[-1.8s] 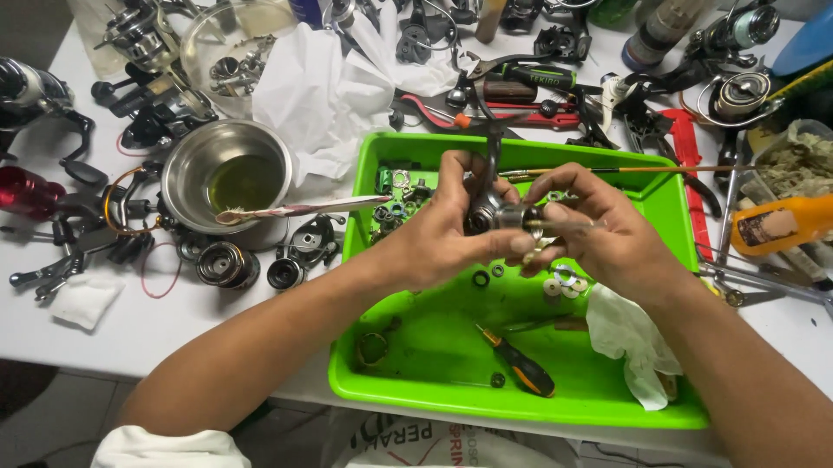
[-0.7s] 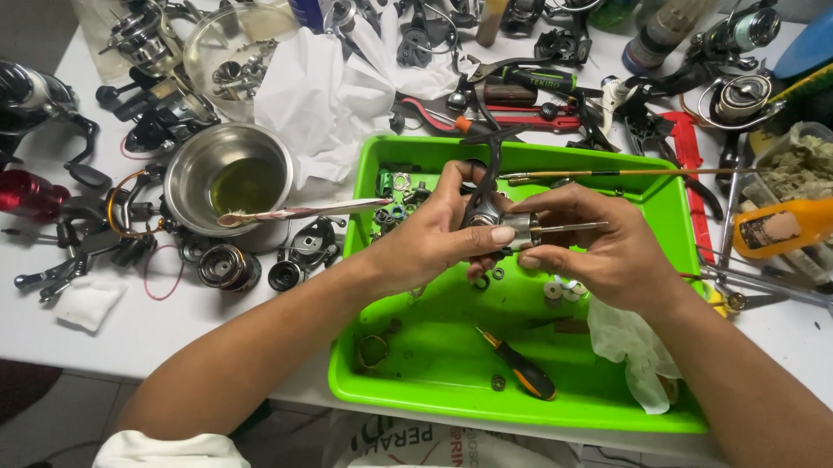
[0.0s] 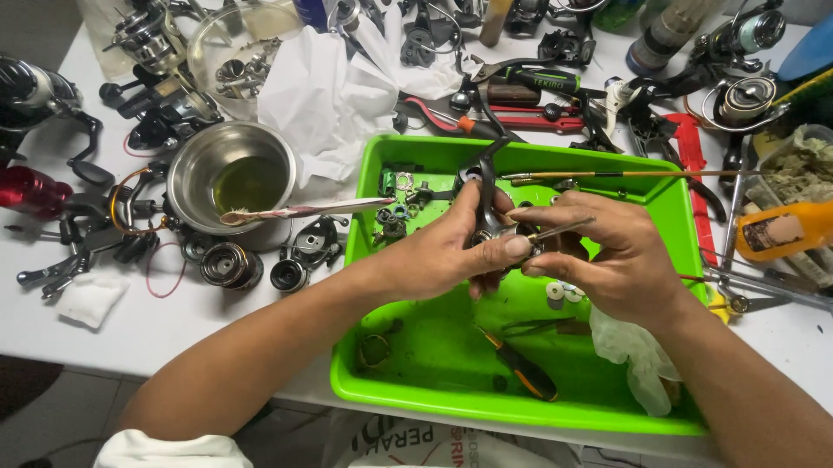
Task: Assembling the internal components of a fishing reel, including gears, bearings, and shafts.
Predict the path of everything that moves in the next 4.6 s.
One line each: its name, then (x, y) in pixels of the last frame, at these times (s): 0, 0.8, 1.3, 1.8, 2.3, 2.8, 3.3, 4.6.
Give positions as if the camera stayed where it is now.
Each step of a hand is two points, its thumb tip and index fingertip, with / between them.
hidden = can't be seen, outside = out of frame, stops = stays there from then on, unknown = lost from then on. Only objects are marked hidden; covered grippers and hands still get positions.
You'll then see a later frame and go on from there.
dark fishing reel body with shaft: (492, 234) (478, 224) (475, 214) (473, 205) (473, 202) (473, 209) (467, 207) (460, 219)
silver cylindrical metal sleeve: (523, 239) (498, 235) (492, 217) (482, 207) (481, 204) (466, 215) (461, 212) (495, 228)
left hand: (521, 244)/(511, 218) (492, 253)/(502, 209) (484, 243)/(485, 193) (480, 230)/(482, 186) (478, 228)/(476, 186) (480, 235)/(474, 190) (474, 232)/(470, 187) (502, 240)/(487, 193)
right hand: (528, 269)/(518, 212) (495, 252)/(517, 242) (493, 238)/(506, 217) (499, 225)/(503, 223) (490, 228)/(504, 212) (488, 231)/(511, 240) (475, 239)/(492, 245) (513, 242)/(522, 225)

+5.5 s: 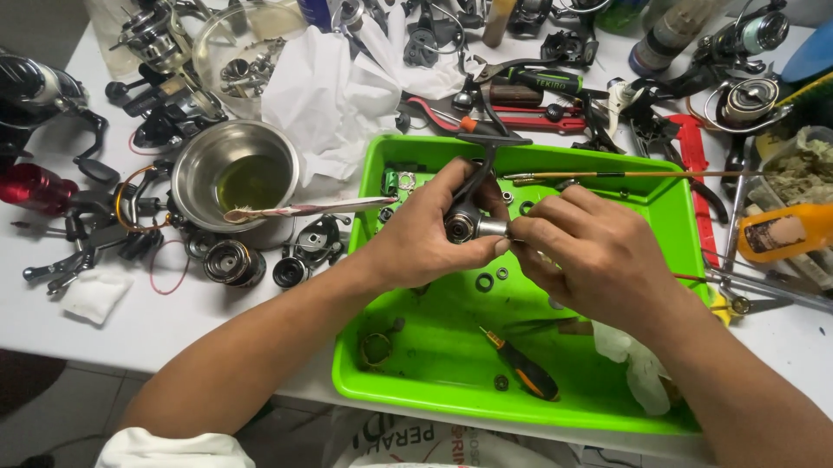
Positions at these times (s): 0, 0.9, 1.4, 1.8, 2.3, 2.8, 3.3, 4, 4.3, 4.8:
dark fishing reel body with shaft: (465, 222) (469, 216) (453, 191) (322, 123) (196, 126) (212, 141) (225, 144) (236, 145) (238, 146) (242, 149)
silver cylindrical metal sleeve: (493, 227) (496, 226) (566, 189) (604, 199) (597, 224) stops
small dark round gear part: hidden hidden hidden (394, 223) (394, 223) (394, 223) (394, 223) (394, 223) (391, 253) (390, 266)
left hand: (505, 243)/(499, 205) (500, 234)/(498, 194) (484, 205)/(482, 164) (287, 57)/(341, 75) (148, 63)/(208, 89) (161, 72)/(217, 85) (170, 71)/(226, 79) (189, 71)/(240, 90) (189, 71)/(243, 91) (200, 74)/(249, 93)
right hand: (519, 239)/(513, 232) (505, 254)/(504, 209) (562, 214)/(577, 167) (596, 219)/(603, 184) (581, 203)/(611, 180) (403, 258)/(404, 247) (407, 247)/(414, 240) (434, 237)/(411, 187) (434, 259)/(411, 239) (425, 225)/(412, 220)

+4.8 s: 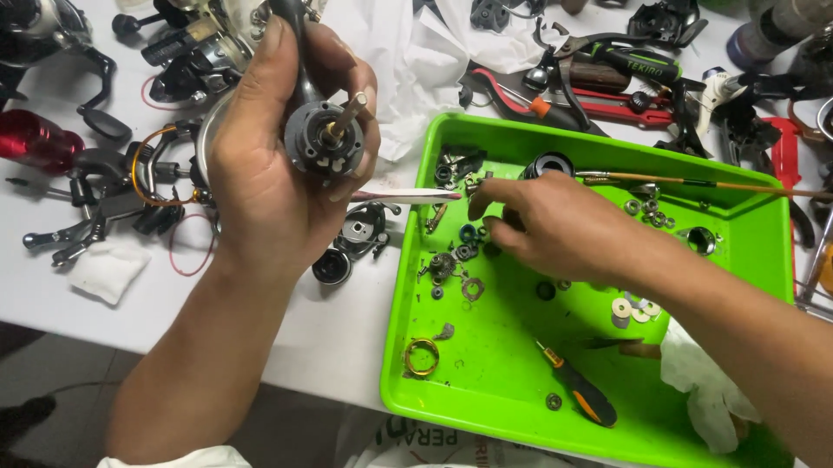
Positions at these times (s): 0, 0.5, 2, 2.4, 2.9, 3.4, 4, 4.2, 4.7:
dark fishing reel body with shaft: (321, 137) (330, 138) (340, 142) (371, 149) (575, 208) (649, 232) (634, 235) (630, 235) (627, 228)
left hand: (279, 29)/(337, 61) (286, 29)/(344, 63) (300, 36)/(358, 67) (337, 59)/(386, 86) (635, 261)/(592, 141) (708, 275)/(657, 150) (687, 282)/(646, 153) (678, 278)/(644, 153) (679, 272)/(636, 151)
right hand: (493, 226)/(473, 217) (494, 163)/(490, 174) (464, 183)/(484, 183) (471, 185)/(490, 182) (670, 263)/(670, 256) (726, 274)/(752, 268) (693, 288)/(712, 278) (677, 290)/(709, 282) (688, 281)/(704, 270)

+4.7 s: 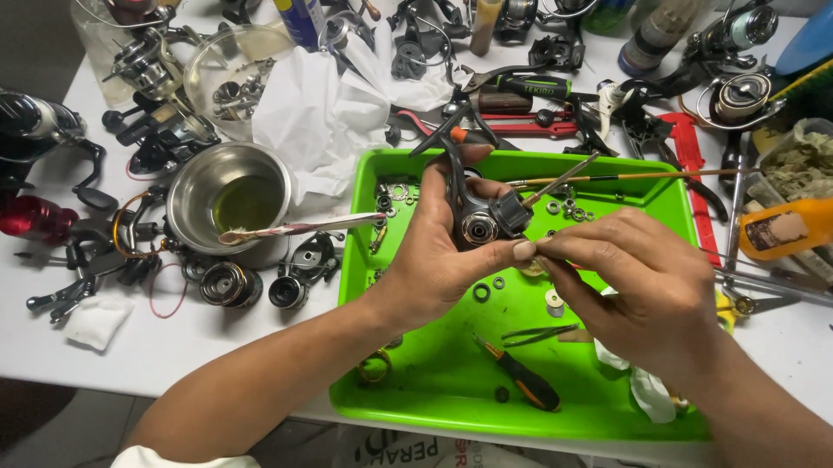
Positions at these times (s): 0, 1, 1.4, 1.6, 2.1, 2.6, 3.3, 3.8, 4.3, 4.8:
dark fishing reel body with shaft: (488, 221) (499, 237) (500, 241) (500, 241) (498, 242) (487, 240) (485, 235) (511, 234) (507, 240) (502, 234)
left hand: (527, 250)/(487, 159) (529, 266)/(504, 168) (532, 269)/(506, 172) (532, 268)/(506, 171) (532, 269)/(504, 173) (522, 262)/(501, 194) (477, 256)/(495, 196) (510, 248)/(540, 183) (520, 266)/(509, 196) (521, 262)/(493, 203)
right hand: (537, 256)/(543, 245) (561, 240)/(568, 237) (557, 244)/(564, 241) (556, 244)/(562, 240) (550, 242)/(558, 241) (542, 250)/(550, 247) (527, 267)/(543, 245) (532, 271)/(551, 232) (518, 278)/(549, 233) (532, 270)/(537, 259)

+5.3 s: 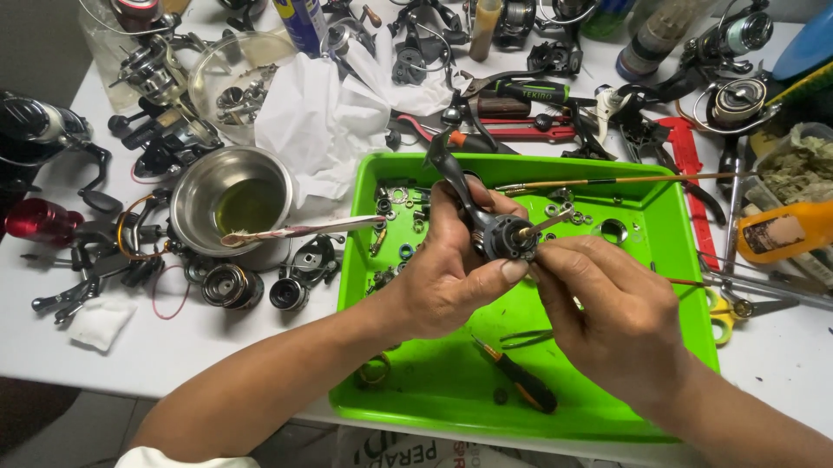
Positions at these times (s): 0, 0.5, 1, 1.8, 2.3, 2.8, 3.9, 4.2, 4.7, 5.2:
dark fishing reel body with shaft: (498, 237) (504, 248) (506, 257) (506, 261) (507, 259) (504, 254) (507, 256) (508, 256) (507, 255) (502, 248)
left hand: (517, 266)/(489, 206) (514, 281)/(493, 211) (516, 290)/(497, 219) (524, 303)/(509, 229) (520, 297)/(492, 235) (520, 293)/(492, 227) (520, 294)/(504, 220) (520, 293)/(504, 221) (525, 292)/(505, 220) (515, 279)/(498, 214)
right hand: (540, 268)/(539, 255) (532, 284)/(539, 263) (537, 287)/(538, 270) (539, 300)/(530, 286) (538, 293)/(534, 270) (536, 292)/(525, 262) (527, 290)/(520, 275) (528, 292)/(519, 273) (526, 289)/(518, 273) (537, 284)/(521, 277)

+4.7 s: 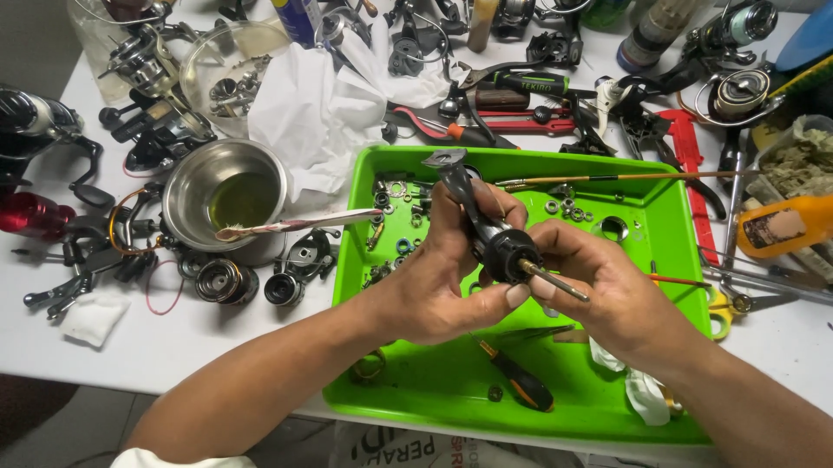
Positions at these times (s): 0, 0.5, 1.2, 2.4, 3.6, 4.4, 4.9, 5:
left hand: (521, 288)/(501, 214) (512, 274)/(495, 207) (499, 270)/(502, 204) (504, 273)/(492, 204) (502, 267)/(498, 204) (506, 275)/(495, 207) stops
right hand: (523, 284)/(515, 267) (534, 279)/(518, 272) (544, 290)/(531, 267) (542, 298)/(527, 267) (545, 287)/(530, 266) (548, 298)/(534, 274) (551, 298)/(538, 274) (556, 300)/(541, 277)

